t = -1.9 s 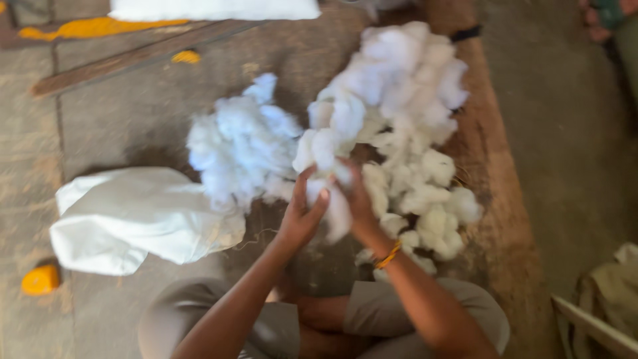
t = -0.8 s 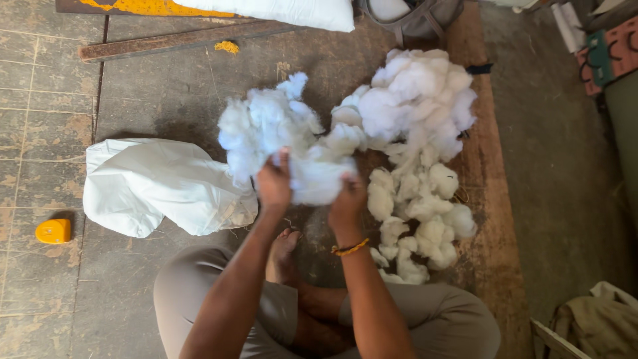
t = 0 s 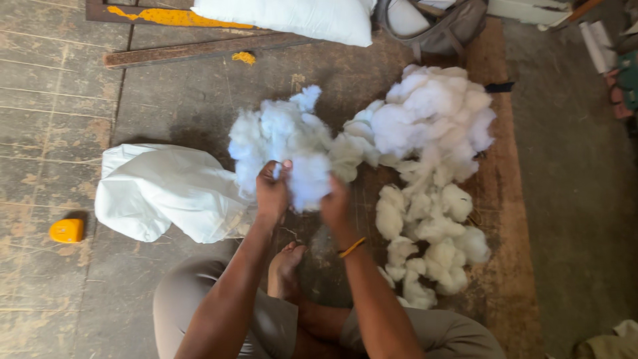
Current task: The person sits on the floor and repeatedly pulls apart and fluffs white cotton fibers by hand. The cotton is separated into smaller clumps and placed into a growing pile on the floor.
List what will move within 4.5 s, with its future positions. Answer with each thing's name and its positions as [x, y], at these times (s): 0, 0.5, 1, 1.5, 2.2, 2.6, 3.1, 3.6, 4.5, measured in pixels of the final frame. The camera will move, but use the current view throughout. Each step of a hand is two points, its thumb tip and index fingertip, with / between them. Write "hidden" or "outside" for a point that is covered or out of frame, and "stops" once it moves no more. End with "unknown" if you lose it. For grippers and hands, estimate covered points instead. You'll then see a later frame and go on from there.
white cotton wad: [309, 179] [314, 171] [300, 182] [336, 188] [353, 194] [347, 175] [335, 185] [335, 206] [317, 193]
left hand: [289, 164]/[290, 172] [303, 170]/[290, 166] [261, 155]/[264, 150] [302, 174]/[299, 159] [318, 220]/[332, 210] [288, 188]/[292, 181] [311, 207]/[320, 174] [287, 223]/[307, 191] [273, 204]/[284, 170]
right hand: [320, 181]/[320, 180] [306, 200]/[314, 168] [309, 214]/[315, 188] [357, 192]/[365, 181] [372, 168]/[380, 160] [402, 177]/[410, 170] [351, 187]/[355, 177] [406, 170]/[410, 163] [362, 178]/[366, 167]

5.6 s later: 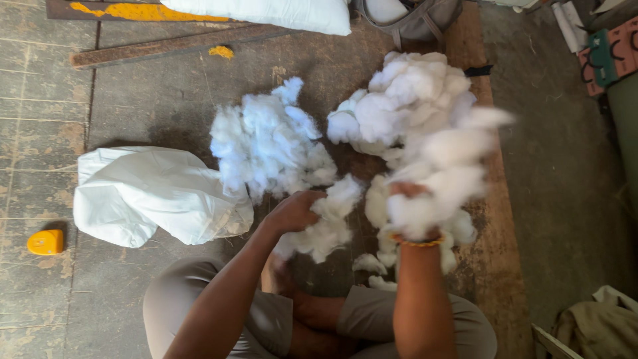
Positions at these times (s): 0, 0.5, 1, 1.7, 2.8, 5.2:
white cotton wad: [439, 175] [378, 199] [305, 178] [313, 153] [274, 166] hidden
left hand: [316, 217]/[325, 193] [321, 228]/[324, 202] [273, 156]/[272, 163] [305, 191]/[286, 170] [207, 142]/[208, 146] unknown
right hand: [410, 177]/[402, 167] [402, 180]/[400, 173] [318, 188]/[318, 174] [311, 178]/[315, 160] unknown

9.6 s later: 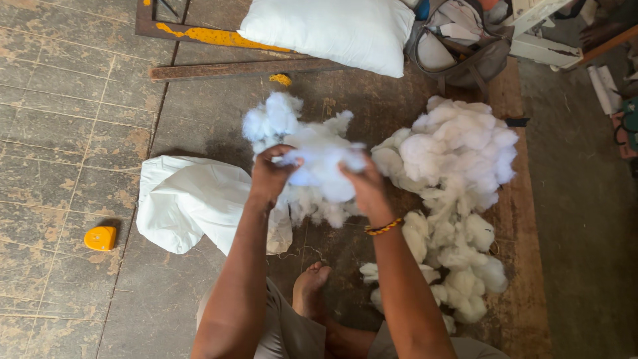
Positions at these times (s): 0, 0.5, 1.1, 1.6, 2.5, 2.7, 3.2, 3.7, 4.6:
white cotton wad: [321, 162] [326, 166] [338, 170] [352, 137] hidden hidden hidden hidden hidden
small white cotton clump: hidden hidden hidden hidden [385, 238] [382, 223] [377, 206] [371, 203] [370, 216]
left hand: [302, 162]/[297, 152] [281, 155]/[285, 154] [301, 165]/[296, 162] [292, 153]/[277, 139] [379, 230]/[371, 206] [379, 204]/[373, 201] [372, 197]/[363, 208] [346, 180]/[333, 185] [372, 223]/[364, 207]
right hand: [340, 170]/[344, 153] [352, 165]/[354, 158] [344, 175]/[352, 150] [347, 148]/[366, 116] [393, 240]/[401, 214] [381, 222]/[384, 214] [378, 197]/[382, 197] [428, 179]/[425, 196] [417, 171]/[410, 183]

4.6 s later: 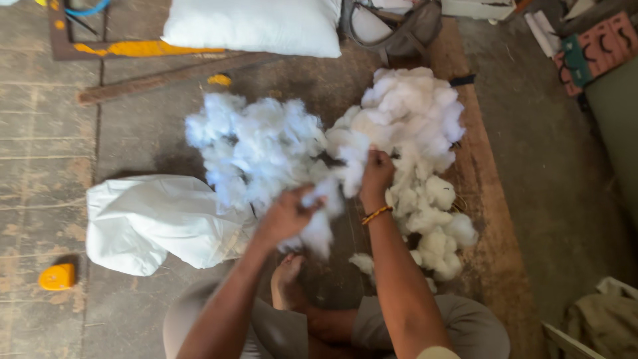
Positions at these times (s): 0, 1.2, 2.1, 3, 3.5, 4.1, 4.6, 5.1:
small white cotton clump: [327, 197] [281, 204] [301, 182] [306, 182] [315, 174] [312, 175] [306, 183] [307, 165]
left hand: [326, 204]/[317, 190] [250, 149]/[253, 165] [297, 175]/[286, 173] [315, 192]/[311, 181] [318, 195]/[311, 187] [278, 162]/[282, 165] [292, 170]/[300, 181] [295, 177]/[290, 184]
right hand: [367, 144]/[363, 157] [300, 243]/[313, 249] [313, 178]/[311, 171] [326, 167]/[323, 160] [343, 155]/[339, 156] [357, 153]/[359, 157] [312, 183]/[312, 177] [327, 180]/[332, 170]

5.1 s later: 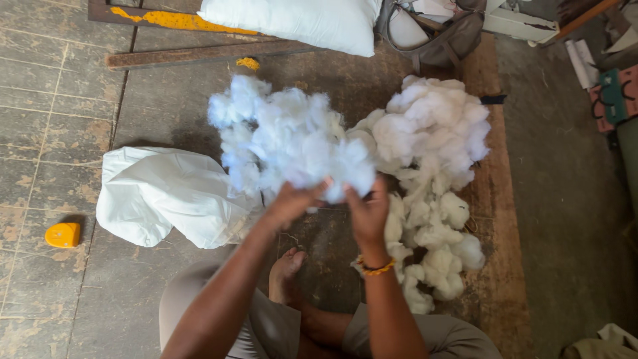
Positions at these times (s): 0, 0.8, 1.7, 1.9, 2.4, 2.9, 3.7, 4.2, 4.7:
small white cotton clump: [334, 170] [330, 170] [336, 181] [329, 175] [327, 179] [332, 195] hidden hidden hidden
left hand: [319, 180]/[313, 186] [326, 183]/[314, 164] [321, 192]/[319, 185] [306, 178]/[299, 169] [313, 179]/[308, 168] [275, 201]/[266, 188] unknown
right hand: [352, 187]/[359, 178] [333, 176]/[336, 168] [356, 177]/[361, 167] [356, 176]/[355, 169] [352, 175]/[353, 162] [237, 179]/[239, 167] unknown

